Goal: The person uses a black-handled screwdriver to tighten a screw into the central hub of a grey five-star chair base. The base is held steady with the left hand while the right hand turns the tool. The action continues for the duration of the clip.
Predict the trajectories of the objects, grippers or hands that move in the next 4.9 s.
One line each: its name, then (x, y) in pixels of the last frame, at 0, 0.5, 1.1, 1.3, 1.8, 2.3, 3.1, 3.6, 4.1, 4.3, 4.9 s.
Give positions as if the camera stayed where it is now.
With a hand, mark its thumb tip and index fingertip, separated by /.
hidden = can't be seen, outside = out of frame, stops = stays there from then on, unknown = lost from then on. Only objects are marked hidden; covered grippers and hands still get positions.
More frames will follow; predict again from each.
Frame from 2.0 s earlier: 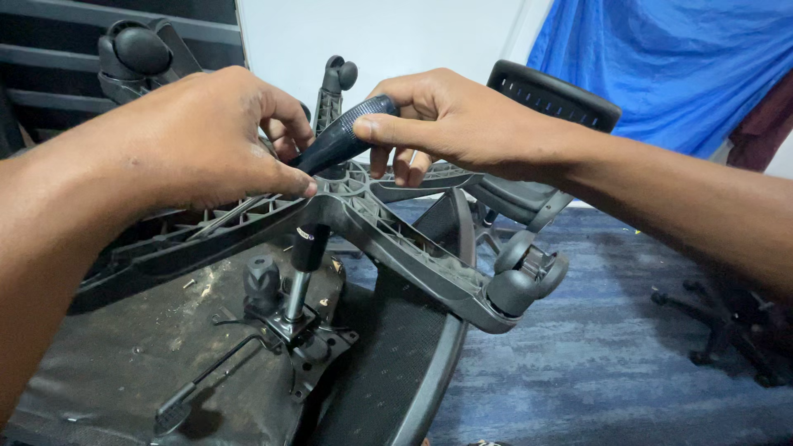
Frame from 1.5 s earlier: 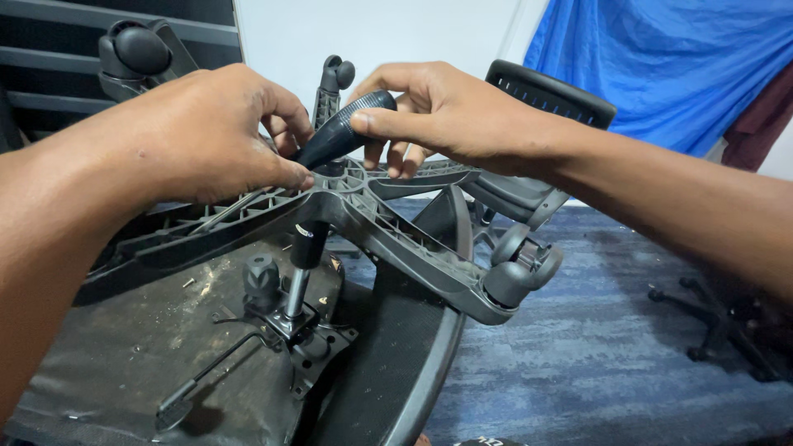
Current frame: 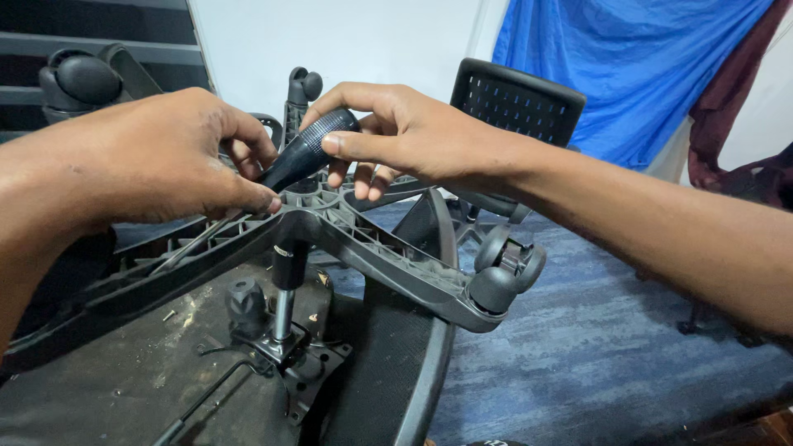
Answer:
left hand: (261, 205)/(243, 172) (267, 205)/(254, 172) (271, 203)/(253, 151) (283, 209)/(264, 152) (276, 206)/(257, 155) (273, 194)/(260, 156) (274, 200)/(248, 148) (282, 195)/(258, 136) (283, 204)/(258, 158) (300, 210)/(257, 147) (286, 198)/(244, 147)
right hand: (329, 141)/(306, 131) (331, 141)/(307, 130) (321, 144)/(294, 124) (316, 130)/(308, 144) (320, 124)/(320, 150) (323, 137)/(304, 127) (328, 134)/(319, 134) (341, 146)/(306, 118) (344, 141)/(303, 113) (322, 122)/(316, 143) (309, 117)/(315, 152)

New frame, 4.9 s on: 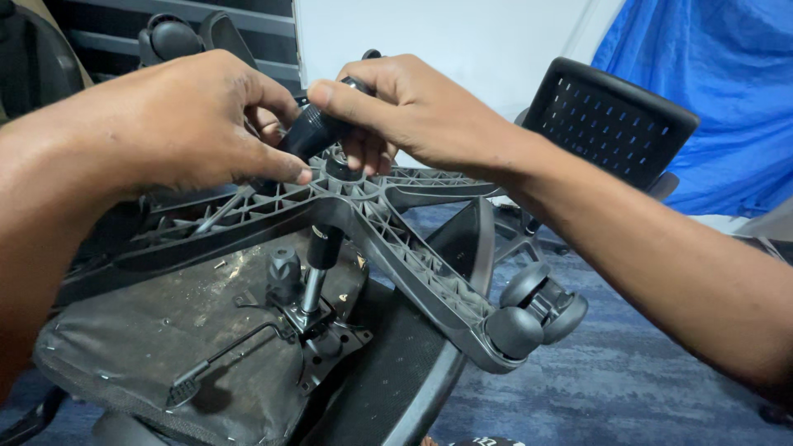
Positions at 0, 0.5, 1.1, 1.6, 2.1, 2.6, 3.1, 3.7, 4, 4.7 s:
left hand: (297, 177)/(271, 121) (307, 182)/(282, 113) (295, 162)/(276, 131) (292, 165)/(274, 127) (306, 169)/(284, 129) (305, 164)/(285, 122) (313, 159)/(283, 108) (297, 160)/(284, 127) (302, 163)/(281, 126) (294, 175)/(267, 134)
right hand: (321, 97)/(333, 135) (323, 101)/(344, 136) (341, 110)/(348, 137) (347, 122)/(314, 103) (346, 115)/(332, 122) (351, 117)/(318, 100) (350, 114)/(320, 100) (349, 116)/(322, 103) (351, 114)/(326, 106) (363, 113)/(332, 107)

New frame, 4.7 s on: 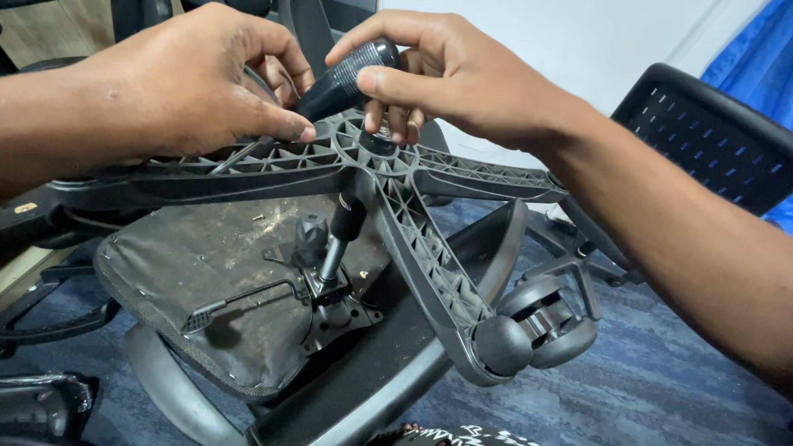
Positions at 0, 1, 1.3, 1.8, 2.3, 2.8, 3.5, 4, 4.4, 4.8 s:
left hand: (301, 138)/(285, 93) (293, 126)/(285, 97) (294, 126)/(290, 91) (288, 132)/(291, 95) (294, 138)/(290, 93) (290, 134)/(287, 93) (283, 131)/(280, 86) (273, 129)/(267, 93) (274, 126)/(268, 82) (270, 139)/(261, 87)
right hand: (361, 80)/(339, 71) (366, 89)/(335, 58) (372, 82)/(346, 61) (369, 85)/(341, 65) (368, 89)/(339, 68) (372, 88)/(338, 64) (377, 86)/(344, 64) (378, 82)/(350, 46) (372, 68)/(362, 60) (383, 83)/(352, 44)

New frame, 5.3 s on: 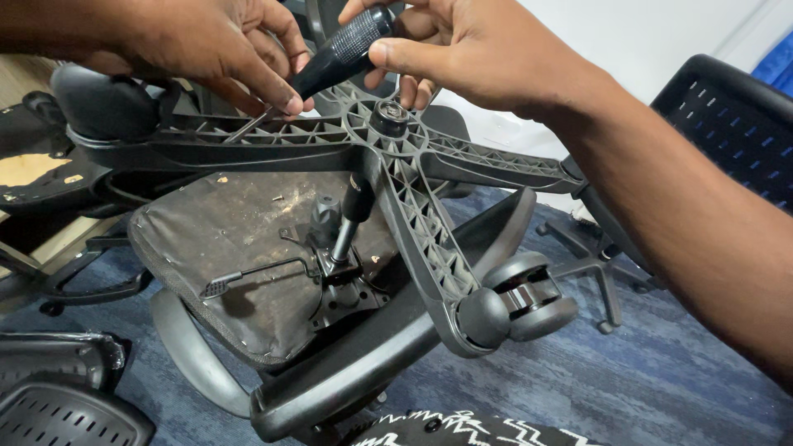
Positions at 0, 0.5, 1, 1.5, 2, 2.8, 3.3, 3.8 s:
left hand: (291, 121)/(283, 79) (291, 121)/(281, 80) (294, 103)/(309, 63) (283, 115)/(268, 65) (294, 125)/(277, 75) (280, 97)/(276, 73) stops
right hand: (380, 57)/(353, 20) (365, 34)/(375, 66) (345, 39)/(348, 49) (346, 34)/(353, 58) (352, 33)/(337, 24) (356, 48)/(336, 30) (356, 48)/(331, 24) (357, 47)/(328, 23)

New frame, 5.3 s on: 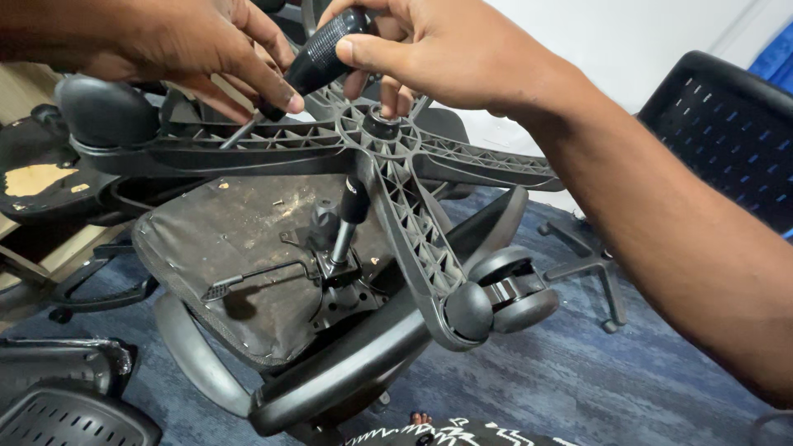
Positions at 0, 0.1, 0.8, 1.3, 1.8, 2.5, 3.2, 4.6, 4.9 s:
left hand: (274, 109)/(271, 80) (274, 109)/(271, 80) (292, 108)/(274, 84) (285, 104)/(268, 101) unknown
right hand: (345, 47)/(327, 29) (345, 45)/(328, 24) (332, 37)/(346, 66) (330, 39)/(344, 66) (342, 39)/(348, 61) (341, 46)/(346, 58) (348, 65)/(329, 41) (324, 23)/(325, 19) (337, 35)/(333, 39)

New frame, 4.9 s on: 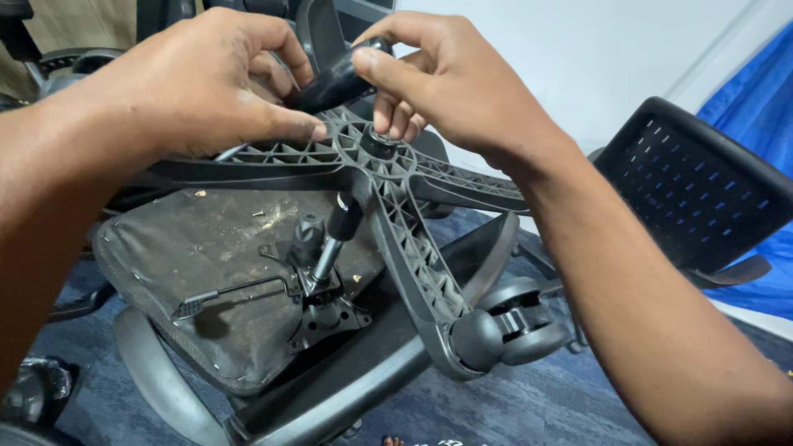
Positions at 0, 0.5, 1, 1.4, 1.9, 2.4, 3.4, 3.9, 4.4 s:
left hand: (311, 136)/(292, 83) (310, 117)/(299, 68) (312, 110)/(297, 65) (311, 115)/(302, 64) (300, 120)/(290, 57) (304, 120)/(294, 78) (306, 135)/(294, 91) (303, 125)/(284, 89) (291, 127)/(260, 86)
right hand: (363, 61)/(351, 62) (366, 67)/(351, 59) (363, 61)/(354, 59) (360, 53)/(362, 74) (339, 40)/(344, 82) (343, 43)/(357, 84) (341, 79)/(337, 77) (353, 60)/(357, 94) (353, 75)/(373, 114)

